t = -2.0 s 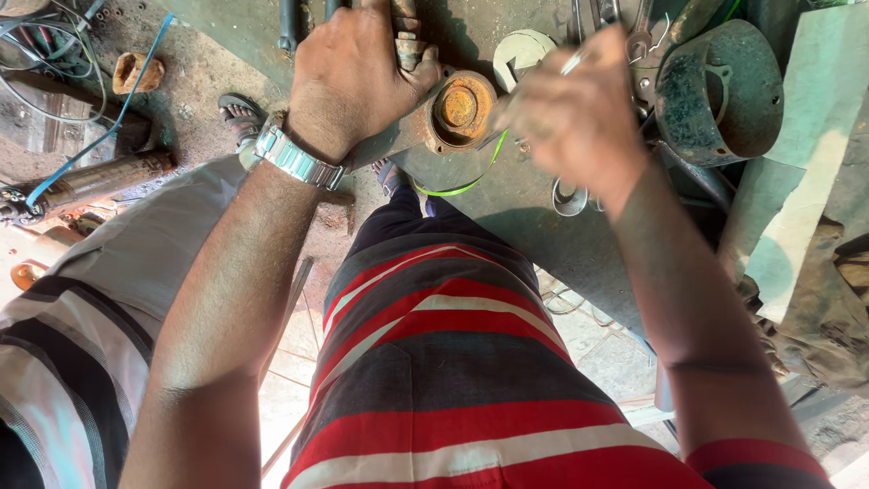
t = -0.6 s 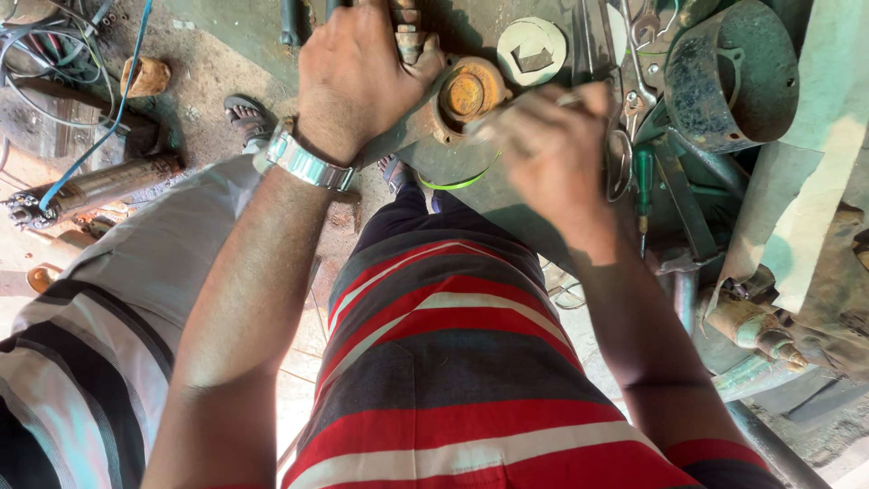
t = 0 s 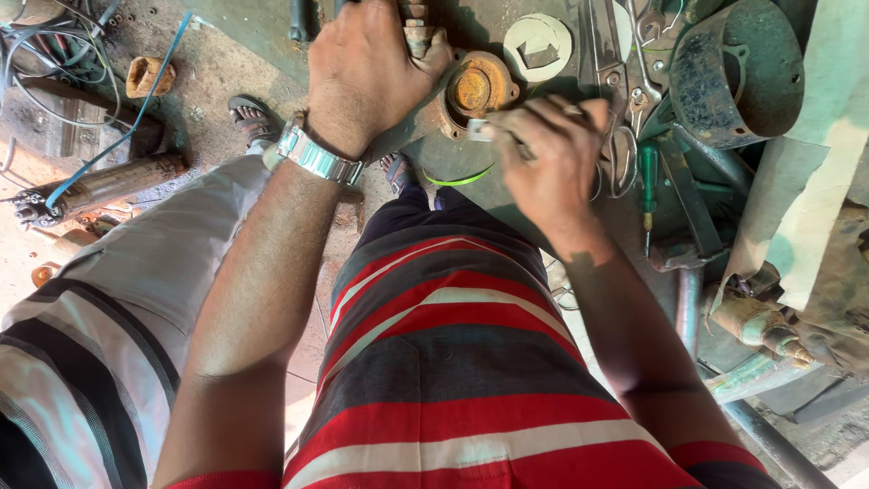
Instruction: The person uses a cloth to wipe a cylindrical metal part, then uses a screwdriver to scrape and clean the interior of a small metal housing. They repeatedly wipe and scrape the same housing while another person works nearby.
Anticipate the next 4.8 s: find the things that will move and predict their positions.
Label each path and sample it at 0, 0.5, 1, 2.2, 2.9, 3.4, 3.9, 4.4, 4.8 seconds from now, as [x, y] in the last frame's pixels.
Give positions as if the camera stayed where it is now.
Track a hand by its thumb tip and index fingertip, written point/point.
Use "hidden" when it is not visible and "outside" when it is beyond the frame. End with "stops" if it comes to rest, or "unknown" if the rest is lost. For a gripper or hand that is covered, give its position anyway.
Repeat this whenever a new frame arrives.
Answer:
rusty pump housing with pipes: [428, 92] [426, 88] [430, 83] [428, 73] [423, 74] [417, 65] [411, 65] [408, 71] [393, 67]
small flat metal scraper blade: [483, 130] [461, 132] [492, 128] [467, 119] [467, 120] [456, 111] [453, 109] [458, 109] hidden
left hand: [440, 41]/[398, 8] [441, 41]/[383, 3] [443, 36]/outside [442, 47]/outside [436, 53]/outside [430, 49]/[367, 3] [421, 57]/outside [419, 64]/outside [405, 52]/outside
right hand: [492, 121]/[491, 121] [478, 128]/[478, 127] [498, 131]/[499, 121] [464, 152]/[457, 121] [467, 158]/[459, 122] [458, 156]/[457, 130] [460, 159]/[453, 127] [457, 157]/[451, 123] [448, 168]/[432, 133]

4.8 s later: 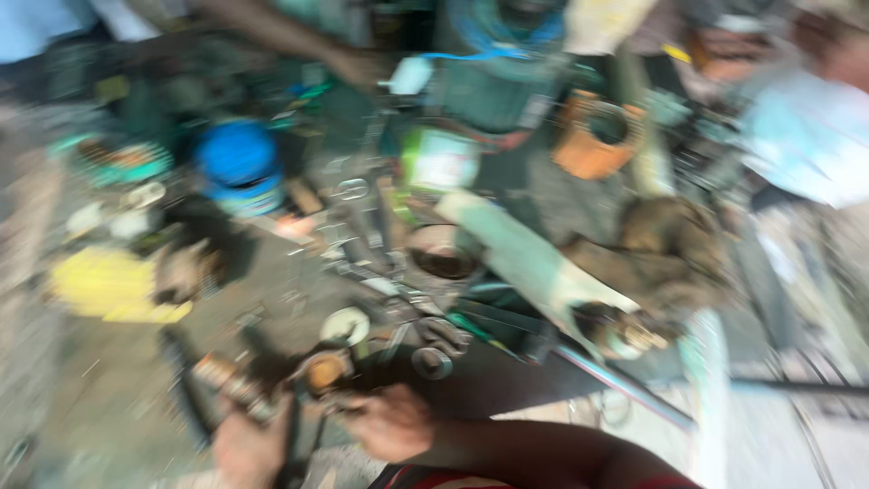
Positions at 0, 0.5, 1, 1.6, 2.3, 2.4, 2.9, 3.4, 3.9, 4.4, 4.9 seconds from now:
rusty pump housing with pipes: [291, 397] [277, 386] [286, 391] [303, 385] [301, 401] [294, 415] outside outside outside outside outside
small flat metal scraper blade: hidden hidden hidden [336, 392] [350, 340] [380, 310] [416, 289] [424, 280] [420, 283] [412, 289] [406, 303]
left hand: [291, 383]/[218, 381] [285, 348]/[230, 345] [284, 377]/[238, 388] [297, 368]/[248, 380] [298, 387]/[246, 395] [293, 407]/[233, 413] outside outside outside outside outside
right hand: [363, 425]/[334, 415] [342, 421]/[319, 410] [351, 424]/[312, 405] [352, 410]/[331, 398] [378, 344]/[361, 332] [402, 326]/[388, 313] [440, 308]/[431, 290] [442, 290]/[440, 278] [441, 302]/[436, 285] [432, 309]/[424, 288] [422, 324]/[415, 299]

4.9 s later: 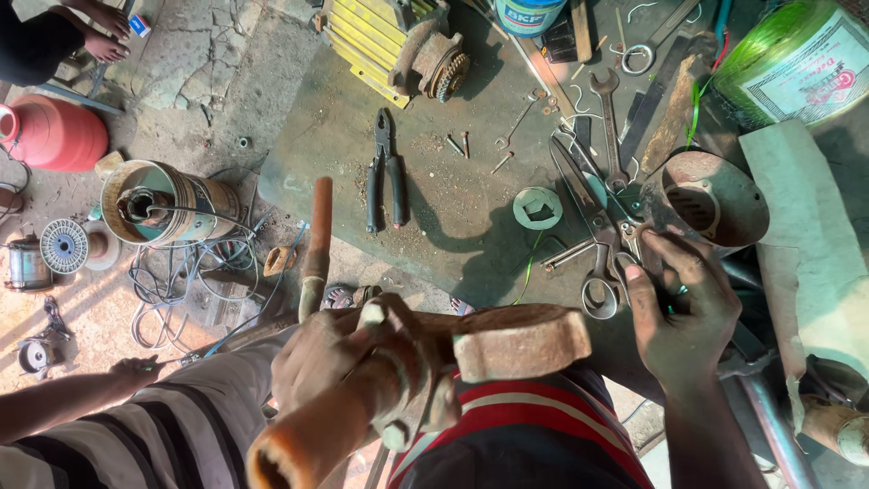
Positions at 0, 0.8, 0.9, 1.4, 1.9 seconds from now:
rusty pump housing with pipes: [428, 356] [410, 293] [415, 271] [430, 235] [315, 365]
small flat metal scraper blade: [633, 234] [637, 237] [636, 240] [652, 246] [640, 240]
left hand: [405, 360]/[389, 337] [418, 305]/[401, 286] [430, 266]/[431, 252] [444, 241]/[438, 208] [270, 393]/[211, 369]
right hand: [632, 266]/[650, 237] [637, 270]/[655, 242] [634, 270]/[651, 248] [654, 274]/[672, 251] [647, 266]/[665, 233]

